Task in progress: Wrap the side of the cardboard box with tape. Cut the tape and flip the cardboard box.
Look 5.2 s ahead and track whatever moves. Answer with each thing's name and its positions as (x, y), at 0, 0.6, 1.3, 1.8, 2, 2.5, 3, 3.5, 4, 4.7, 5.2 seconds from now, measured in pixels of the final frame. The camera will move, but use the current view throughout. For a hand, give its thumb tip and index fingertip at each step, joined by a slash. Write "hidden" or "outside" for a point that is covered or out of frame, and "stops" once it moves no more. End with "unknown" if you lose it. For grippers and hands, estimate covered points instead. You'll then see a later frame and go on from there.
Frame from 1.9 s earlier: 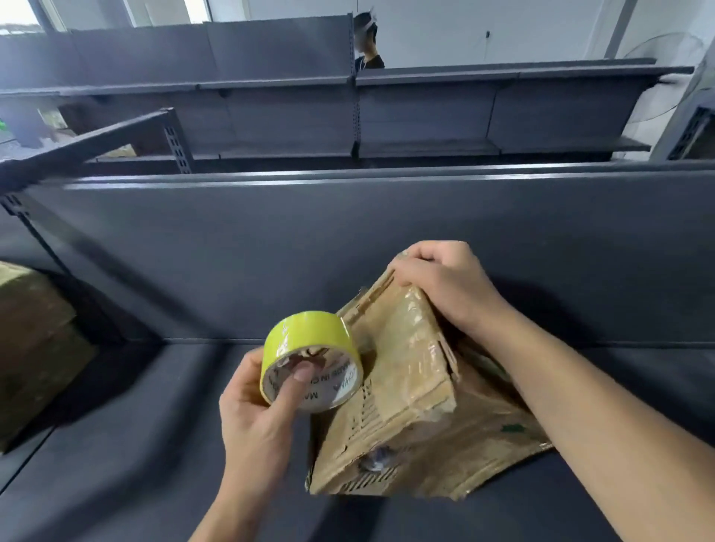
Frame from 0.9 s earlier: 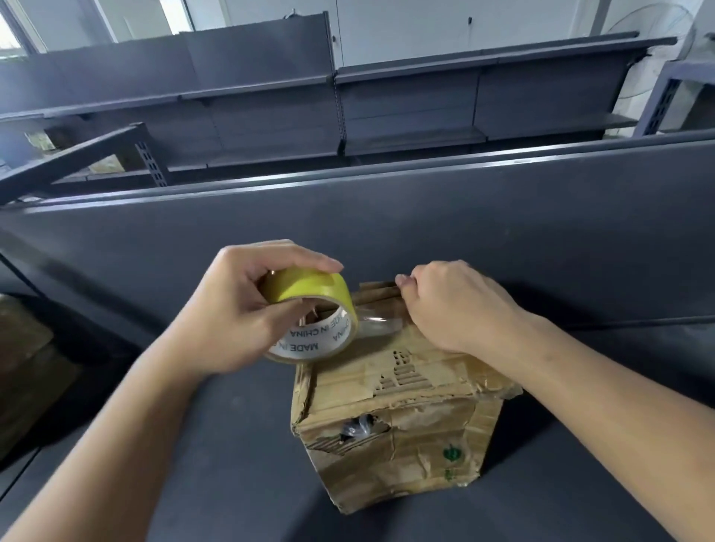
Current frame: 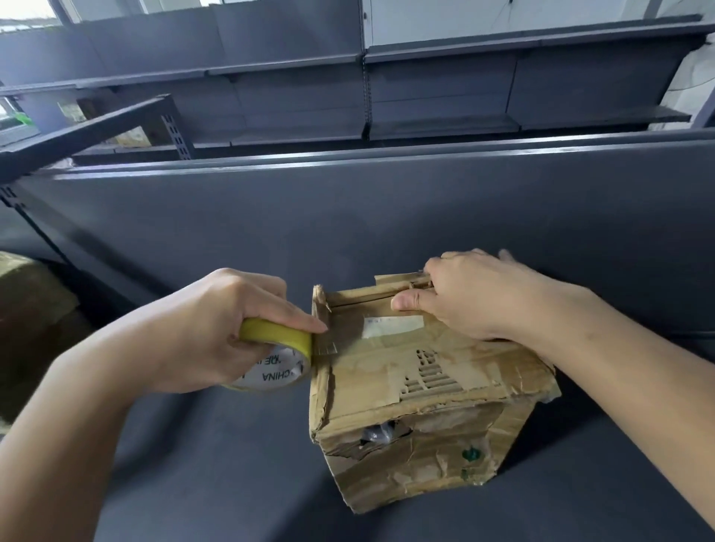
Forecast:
worn cardboard box with holes: (419, 391) (423, 391) (409, 408) (422, 421) (416, 414) (424, 355) (478, 351) (500, 342) stops
yellow tape roll: (268, 353) (262, 389) (260, 402) (271, 410) (274, 412) (359, 426) (441, 459) (500, 472) (497, 470) (497, 470) (491, 464)
black-handled scissors: hidden hidden hidden hidden hidden outside outside outside (644, 414) (563, 350) (706, 469)
left hand: (272, 349)/(332, 331) (295, 449)/(312, 359) (296, 459)/(307, 341) (319, 470)/(320, 358) (323, 464)/(315, 354) (426, 456)/(355, 341) (462, 453)/(411, 384) (507, 444)/(468, 400) (506, 361)/(473, 339) (432, 293)/(458, 317) (490, 516)/(437, 406)
right hand: (390, 295)/(426, 278) (361, 310)/(373, 277) (326, 346)/(360, 281) (291, 307)/(330, 297) (278, 309)/(309, 301) (640, 320)/(622, 300) outside (629, 426)/(632, 428) (518, 364)/(503, 365) (523, 368)/(536, 344) (590, 499)/(602, 486)

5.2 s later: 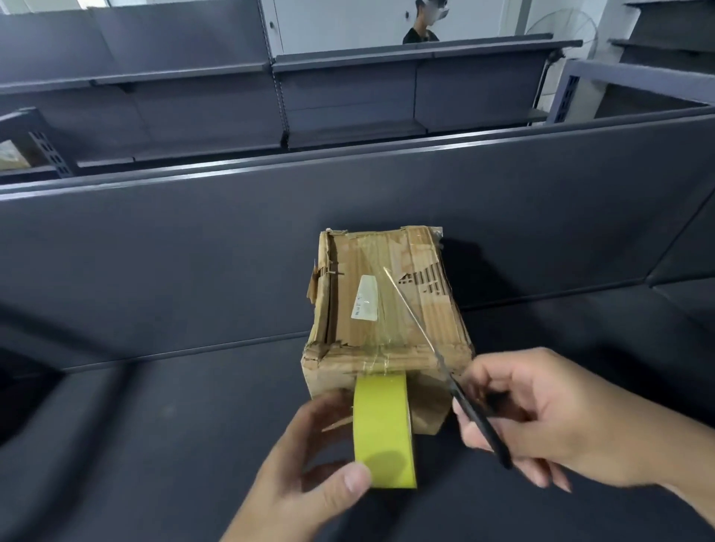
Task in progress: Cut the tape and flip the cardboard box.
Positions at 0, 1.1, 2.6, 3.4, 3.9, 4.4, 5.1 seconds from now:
worn cardboard box with holes: (385, 324) (385, 324) (385, 324) (385, 324) (385, 324) (401, 321) (373, 352)
yellow tape roll: (384, 430) (371, 446) (361, 441) (346, 477) (320, 486) stops
black-handled scissors: (452, 380) (534, 397) (432, 386) (373, 287) (376, 347) (517, 277) hidden
left hand: (377, 474)/(347, 391) (380, 445)/(377, 397) (375, 447)/(378, 388) (382, 503)/(365, 418) (380, 370)/(354, 316) (386, 356)/(381, 315) (264, 332)/(264, 318)
right hand: (455, 438)/(466, 425) (572, 455)/(557, 433) (449, 423)/(497, 414) (367, 360)/(397, 310) (407, 373)/(404, 326) (490, 314)/(495, 314) (512, 390)/(526, 390)

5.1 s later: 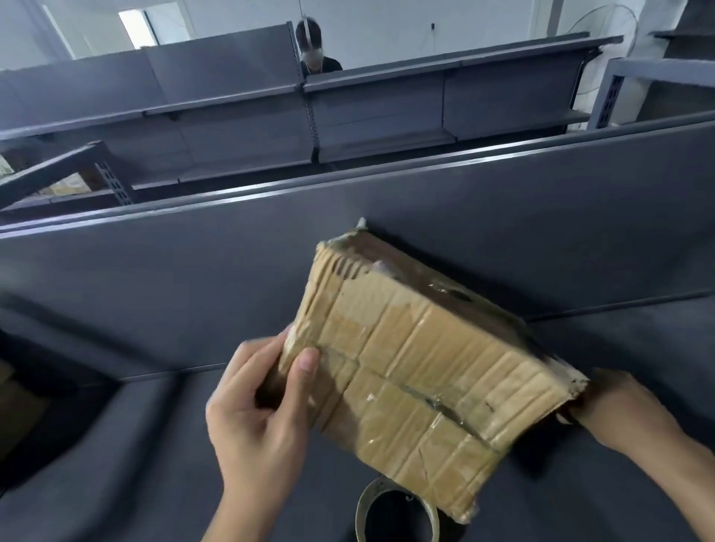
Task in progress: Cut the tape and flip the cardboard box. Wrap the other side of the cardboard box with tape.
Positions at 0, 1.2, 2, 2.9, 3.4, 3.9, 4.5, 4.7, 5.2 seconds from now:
worn cardboard box with holes: (419, 374) (341, 397) (343, 388) (342, 382) (345, 394) (329, 401) stops
yellow tape roll: (397, 516) (397, 516) (397, 516) (397, 516) (397, 516) (397, 516) (397, 516) (397, 516) outside
left hand: (309, 352)/(308, 338) (262, 455)/(266, 453) (261, 319)/(236, 354) (225, 285)/(237, 312) (217, 297)/(222, 354) (218, 294)/(231, 324) (186, 450)/(177, 468) outside outside/(400, 498)
right hand: (563, 413)/(580, 413) (509, 420)/(487, 386) (498, 427)/(486, 396) (504, 429)/(493, 409) (506, 418)/(503, 399) (501, 403)/(505, 395) (495, 435)/(506, 408) (508, 471)/(505, 414) (500, 493)/(475, 454)

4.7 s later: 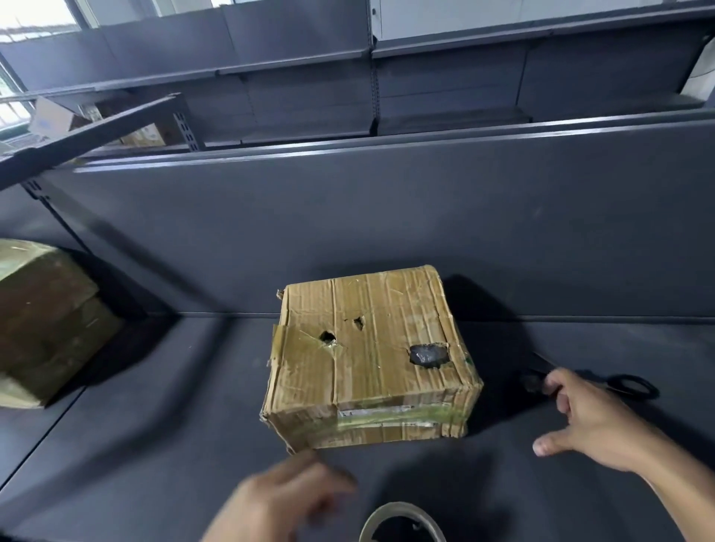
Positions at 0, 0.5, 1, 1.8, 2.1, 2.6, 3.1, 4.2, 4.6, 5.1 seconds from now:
yellow tape roll: (402, 527) (439, 530) (505, 489) (466, 386) (415, 341) (365, 299) (357, 293) (356, 291) (348, 282) (353, 289)
left hand: (361, 508)/(362, 492) outside/(423, 459) outside/(469, 396) (516, 444)/(420, 312) (466, 402)/(401, 283) (396, 331)/(358, 258) (385, 321)/(357, 257) (382, 315)/(348, 259) (372, 302)/(346, 259) (371, 316)/(342, 248)
right hand: (536, 462)/(542, 408) (530, 473)/(507, 434) (540, 508)/(521, 428) (521, 377)/(514, 348) (457, 324)/(457, 315) (400, 288)/(400, 265) (401, 283)/(382, 270) (404, 288)/(390, 283) (423, 266)/(405, 251) (366, 289)/(374, 253)

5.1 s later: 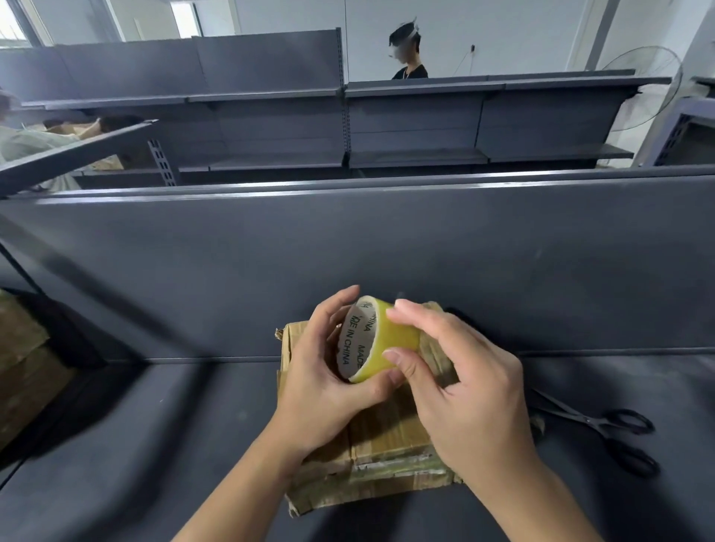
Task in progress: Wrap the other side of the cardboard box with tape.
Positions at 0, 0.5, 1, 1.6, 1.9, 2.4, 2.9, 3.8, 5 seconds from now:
left hand: (395, 368)/(355, 293) (405, 374)/(365, 294) (407, 375)/(366, 294) (406, 375)/(365, 295) (408, 375)/(364, 297) (406, 369)/(358, 292) (406, 370)/(358, 295) (401, 364)/(359, 298) (408, 373)/(370, 304)
right hand: (396, 342)/(404, 303) (405, 338)/(417, 296) (414, 334)/(408, 316) (412, 333)/(409, 317) (419, 329)/(408, 322) (429, 327)/(415, 314) (419, 329)/(412, 338) (409, 335)/(409, 321) (403, 338)/(415, 305)

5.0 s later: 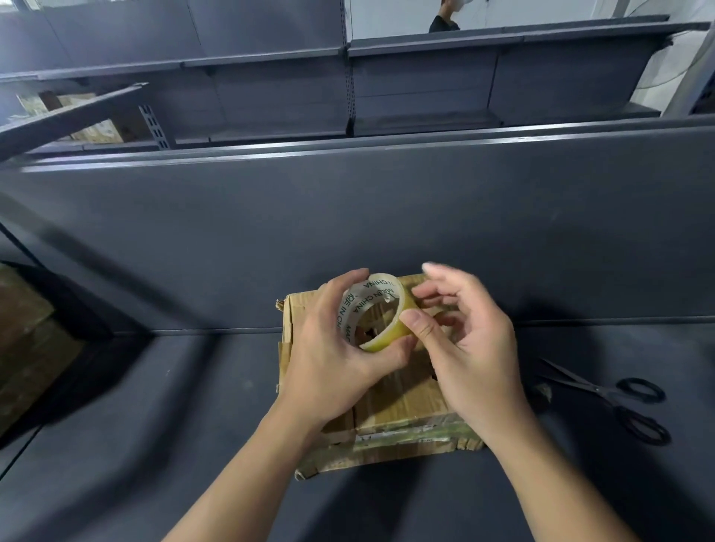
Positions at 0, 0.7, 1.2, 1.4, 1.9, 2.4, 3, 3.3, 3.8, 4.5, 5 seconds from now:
yellow tape roll: (377, 313) (387, 308) (396, 267) (418, 262) (405, 273) (415, 267) (459, 296) (468, 302) (456, 309) (447, 302) (439, 301)
left hand: (411, 342)/(371, 272) (394, 307)/(383, 285) (362, 184)/(420, 238) (420, 299)/(445, 253) (434, 242)/(434, 248) (459, 235)/(443, 241) (506, 251)/(483, 263) (511, 255)/(485, 261) (498, 273)/(466, 264) (487, 264)/(456, 259) (462, 269)/(457, 248)
right hand: (406, 306)/(419, 272) (444, 301)/(432, 294) (425, 318)/(417, 311) (433, 317)/(428, 314) (421, 330)/(410, 336) (422, 342)/(426, 365) (468, 423)/(452, 443) (476, 436)/(473, 472) (472, 445)/(455, 461) (472, 411)/(484, 382) (446, 388)/(446, 359)

